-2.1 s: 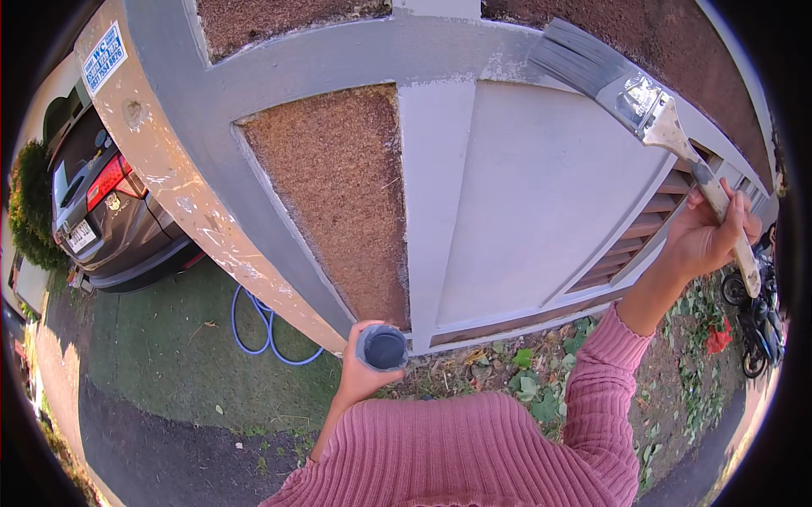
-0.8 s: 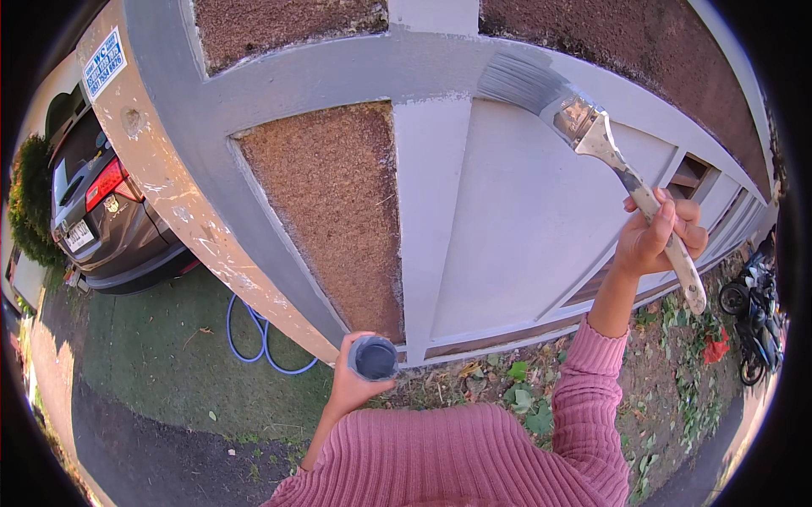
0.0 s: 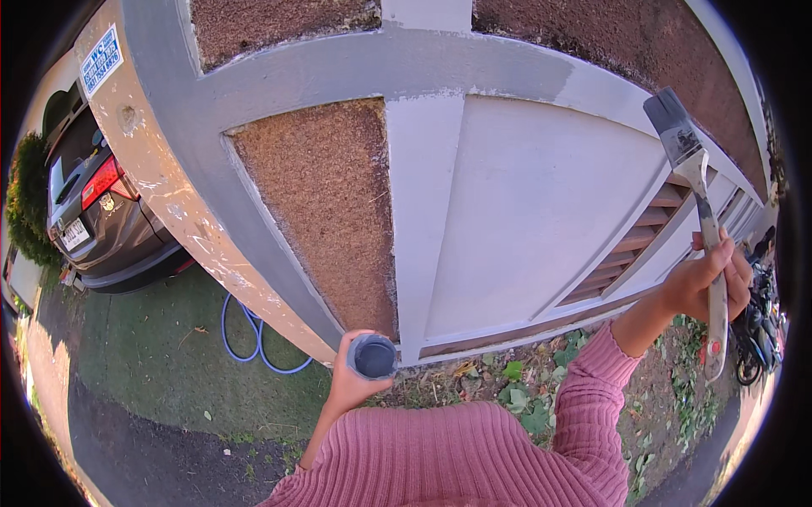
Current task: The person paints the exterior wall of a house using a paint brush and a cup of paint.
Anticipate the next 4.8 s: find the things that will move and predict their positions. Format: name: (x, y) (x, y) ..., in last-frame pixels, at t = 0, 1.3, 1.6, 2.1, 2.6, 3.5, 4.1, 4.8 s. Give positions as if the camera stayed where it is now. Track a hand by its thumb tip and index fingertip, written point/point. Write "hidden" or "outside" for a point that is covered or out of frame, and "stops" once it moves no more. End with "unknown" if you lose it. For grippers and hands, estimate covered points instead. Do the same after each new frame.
paint brush with pale handle: (695, 177) (489, 138) (559, 172) (538, 163) (546, 188) (287, 144) (536, 162) (459, 400)
plastic cup of gray paint: (372, 357) (321, 378) (313, 381) (294, 394) (270, 410) (255, 427) (261, 421) (285, 423)
left hand: (394, 376)/(370, 334) (344, 398)/(320, 357) (335, 402)/(311, 359) (316, 414)/(291, 371) (292, 428)/(266, 389) (276, 443)/(249, 405) (282, 438)/(256, 399) (301, 443)/(286, 401)
right hand: (724, 238)/(728, 263) (616, 214)/(623, 223) (646, 259)/(653, 272) (622, 258)/(634, 273) (629, 285)/(638, 296) (445, 267)/(514, 284) (636, 222)/(639, 240) (445, 392)/(443, 388)

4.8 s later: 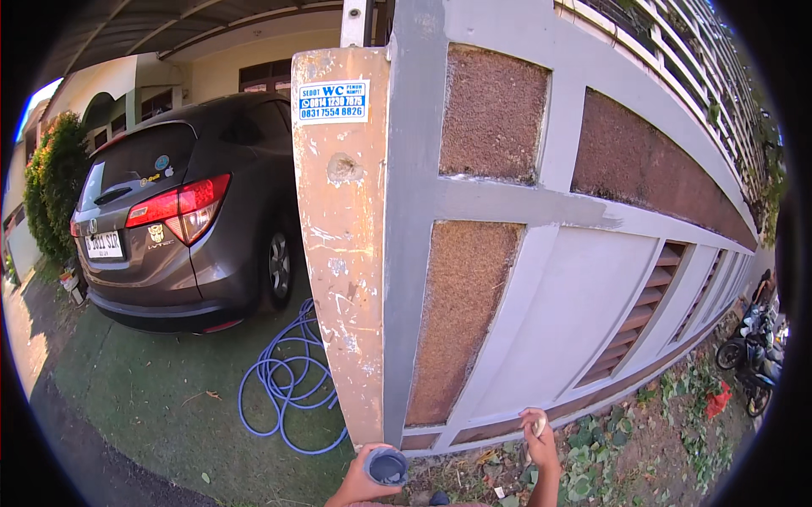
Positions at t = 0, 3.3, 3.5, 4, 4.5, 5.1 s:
paint brush with pale handle: (534, 431) (584, 341) (569, 338) (586, 268) (532, 341) (564, 291)
plastic cup of gray paint: (386, 468) (422, 446) (437, 439) (436, 432) (433, 435) (425, 440)
left hand: (403, 485)/(389, 448) (438, 466)/(425, 427) (450, 458)/(439, 419) (452, 453)/(440, 413) (447, 455)/(438, 416) (440, 460)/(430, 420)
right hand: (524, 426)/(520, 426) (591, 364)/(611, 370) (575, 346)/(597, 355) (589, 294)/(609, 312) (537, 360)/(551, 370) (560, 285)/(578, 291)

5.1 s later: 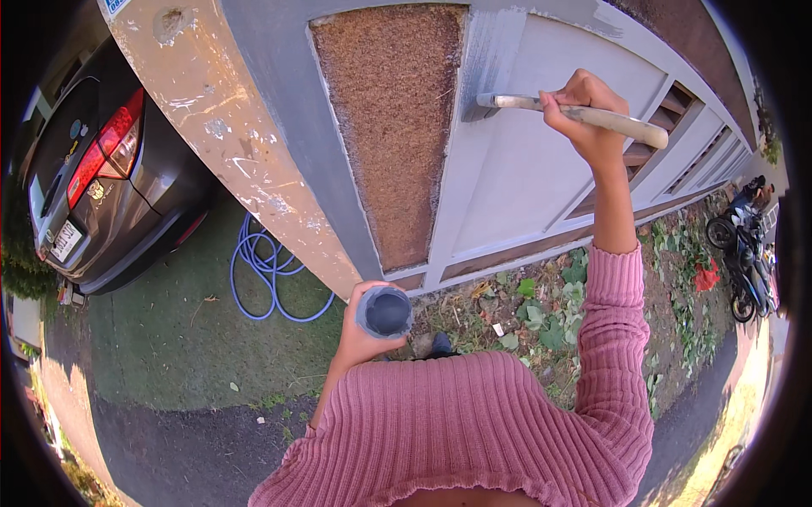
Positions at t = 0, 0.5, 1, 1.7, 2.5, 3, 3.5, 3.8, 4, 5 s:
paint brush with pale handle: (546, 106) (619, 0) (536, 88) (503, 200) (578, 9) (553, 68) (506, 198) (529, 150) (550, 85) outside
plastic cup of gray paint: (384, 313) (386, 308) (379, 318) (367, 348) (361, 341) (370, 331) (377, 339) (373, 343) (366, 342) (350, 340)
left hand: (407, 335)/(386, 286) (408, 330)/(384, 282) (404, 340)/(382, 291) (387, 371)/(370, 323) (385, 359)/(359, 317) (393, 352)/(372, 308) (398, 361)/(382, 315) (394, 364)/(376, 317) (388, 364)/(365, 317) (372, 361)/(346, 318)
right hand: (538, 98)/(568, 108) (645, 1)/(674, 32) (551, 123)/(573, 150) (513, 196)/(533, 210) outside/(626, 20) (575, 103)/(602, 130) (516, 204)/(534, 219) (533, 139)/(556, 152) (552, 66)/(575, 86) outside/(682, 8)

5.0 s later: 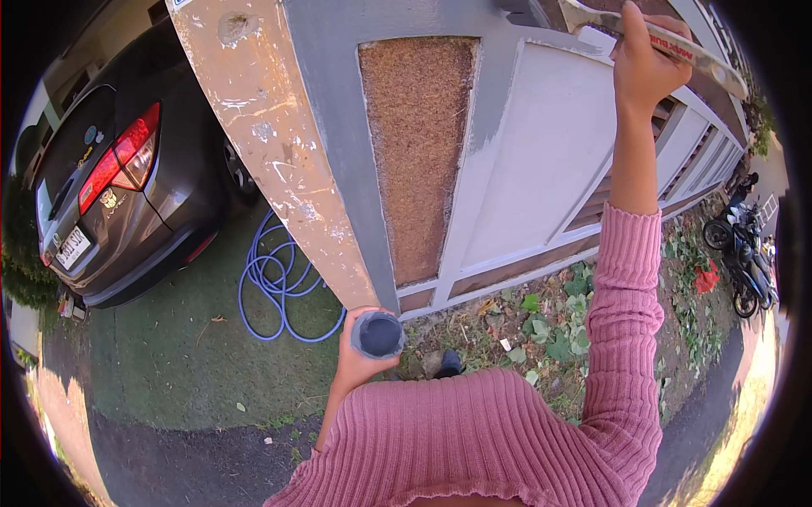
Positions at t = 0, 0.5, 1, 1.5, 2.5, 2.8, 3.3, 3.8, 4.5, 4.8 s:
paint brush with pale handle: (603, 22) (507, 214) (522, 126) (528, 157) (529, 150) (576, 122) (507, 212) (500, 203) (538, 153) (499, 212)
plastic cup of gray paint: (377, 335) (388, 350) (442, 322) (467, 329) (478, 329) stops
left hand: (398, 355)/(372, 314) (408, 368)/(385, 328) (464, 334)/(433, 300) (490, 339)/(460, 309) (500, 338)/(469, 309) stops
right hand: (619, 6)/(633, 24) (501, 215)/(522, 218) (522, 123)/(547, 132) (536, 171)/(557, 191) (529, 135)/(543, 148) (578, 114)/(593, 128) (509, 221)/(522, 233) (496, 196)/(512, 201) (542, 163)/(560, 182) (504, 227)/(521, 243)

